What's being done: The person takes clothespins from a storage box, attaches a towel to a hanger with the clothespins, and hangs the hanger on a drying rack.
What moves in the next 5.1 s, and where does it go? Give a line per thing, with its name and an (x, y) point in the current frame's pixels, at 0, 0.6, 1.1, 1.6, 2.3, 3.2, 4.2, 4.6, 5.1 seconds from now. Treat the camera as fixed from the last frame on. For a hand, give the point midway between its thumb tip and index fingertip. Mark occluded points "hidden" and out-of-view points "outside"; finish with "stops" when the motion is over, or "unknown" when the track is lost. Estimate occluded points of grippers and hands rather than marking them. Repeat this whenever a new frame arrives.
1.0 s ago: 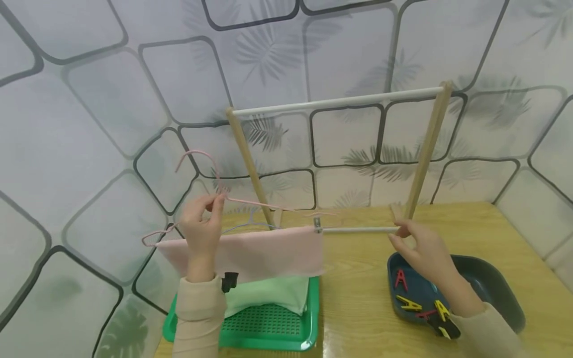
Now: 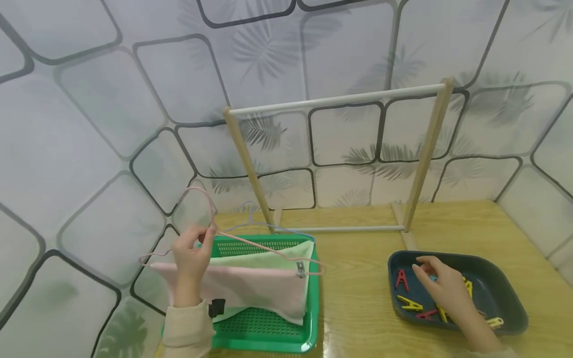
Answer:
pink wire hanger: (215, 234) (228, 238) (231, 240) (233, 238) (244, 220) (250, 226) stops
pink towel: (240, 288) (250, 288) stops
left hand: (213, 233) (227, 238) (229, 241) (231, 237) (242, 215) (243, 230) (186, 245) (166, 270) (177, 274)
right hand: (412, 263) (418, 274) (421, 282) (422, 286) (421, 291) (420, 292) (420, 290) (423, 288) (434, 282)

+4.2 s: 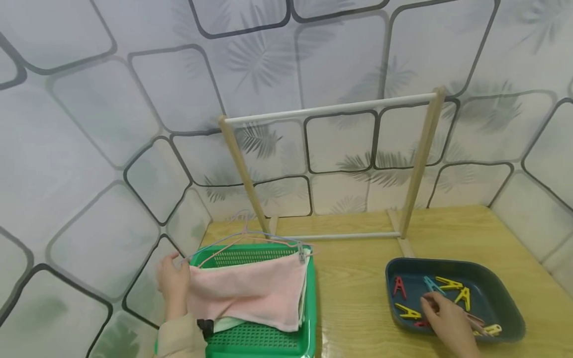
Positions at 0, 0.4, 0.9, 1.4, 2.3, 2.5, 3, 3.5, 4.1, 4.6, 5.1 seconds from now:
blue clothespin: (432, 285) (432, 285) (432, 285) (432, 285) (428, 287) (416, 292) (416, 292) (419, 290) stops
yellow clothespin: (449, 283) (449, 283) (449, 283) hidden hidden (441, 283) (422, 295) hidden hidden (430, 299) (430, 299)
left hand: (180, 254) (160, 280) (171, 284) (174, 287) stops
right hand: (418, 297) (420, 294) (431, 288) (434, 283) (426, 293) (423, 298) (420, 298) (425, 296) (420, 292) (427, 293) (421, 297)

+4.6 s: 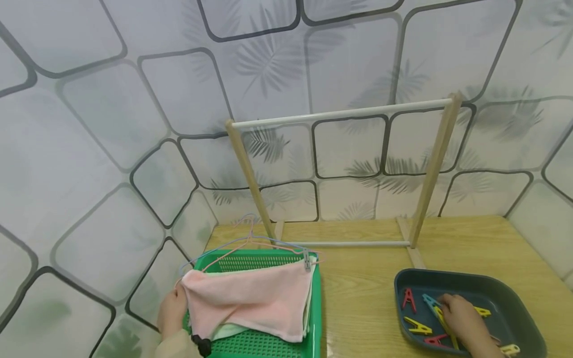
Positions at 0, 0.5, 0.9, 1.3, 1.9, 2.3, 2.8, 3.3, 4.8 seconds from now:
blue clothespin: (432, 303) (430, 301) (431, 302) (434, 301) (438, 300) (438, 301) (446, 292) (453, 299) (449, 305)
left hand: (182, 291) (181, 293) (183, 292) (183, 293) (182, 293) (182, 293) (182, 294) (182, 294) (191, 269)
right hand: (439, 306) (432, 310) (435, 312) (438, 313) (442, 307) (442, 308) (447, 297) (454, 305) (450, 311)

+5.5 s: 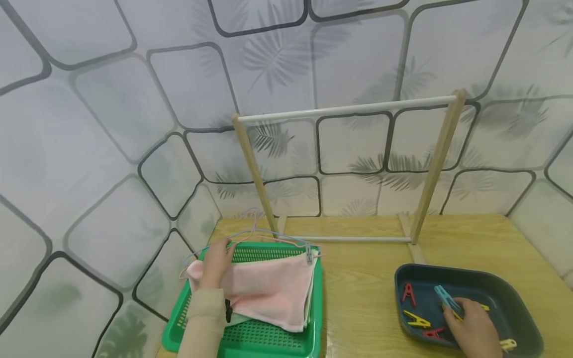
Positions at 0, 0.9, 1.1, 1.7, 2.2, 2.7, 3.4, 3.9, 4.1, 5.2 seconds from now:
pink wire hanger: (254, 234) (253, 234) (251, 233) (243, 232) (243, 225) (222, 208) (256, 190) (295, 184) (315, 183) (368, 186)
pink towel: (253, 290) (254, 290) (253, 289) (252, 289) (251, 286) (248, 258) (274, 245) (314, 241) (329, 245) (369, 255)
blue clothespin: (447, 299) (447, 300) (448, 300) (447, 299) (447, 300) (447, 299) (453, 301) (443, 279) (435, 270) (359, 232)
left hand: (234, 243) (237, 245) (235, 247) (230, 241) (228, 234) (210, 219) (241, 200) (279, 194) (297, 192) (347, 195)
right hand: (449, 306) (449, 307) (449, 306) (449, 306) (449, 306) (449, 305) (454, 297) (454, 277) (448, 267) (365, 231)

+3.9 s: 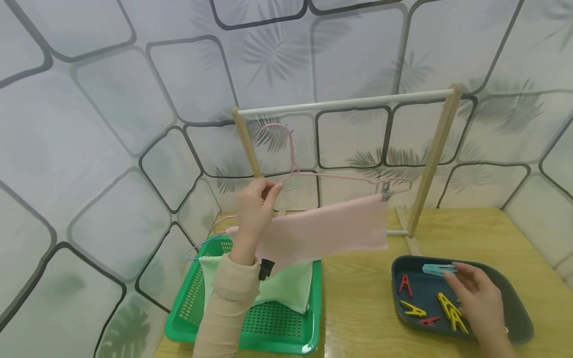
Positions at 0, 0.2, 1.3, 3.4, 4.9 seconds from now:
pink wire hanger: (295, 177) (314, 176) (366, 179) (404, 195) (407, 202)
pink towel: (313, 233) (328, 236) (367, 245) (397, 243) (398, 247)
blue clothespin: (439, 270) (432, 261) (357, 224) (306, 227) (306, 229)
left hand: (279, 186) (297, 185) (346, 187) (376, 202) (379, 206)
right hand: (449, 268) (443, 258) (364, 223) (326, 236) (310, 237)

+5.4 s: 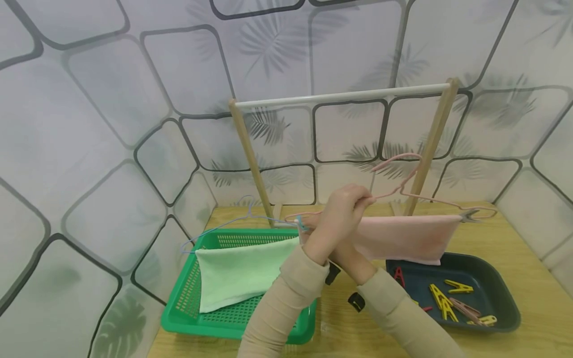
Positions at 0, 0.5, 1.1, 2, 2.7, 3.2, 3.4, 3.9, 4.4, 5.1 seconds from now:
pink wire hanger: (400, 196) (396, 193) (385, 188) (339, 181) (350, 181) (360, 175) (363, 175) (365, 173) (356, 178) (346, 180)
pink towel: (392, 240) (395, 243) (390, 250) (346, 239) (354, 241) (360, 236) (363, 240) (364, 240) (355, 240) (345, 238)
blue clothespin: hidden hidden (292, 220) (259, 221) (269, 216) (275, 212) (278, 216) (278, 217) hidden hidden
left hand: (373, 199) (371, 197) (359, 192) (320, 189) (292, 199) (285, 215) (286, 218) (287, 219) (303, 204) (300, 203)

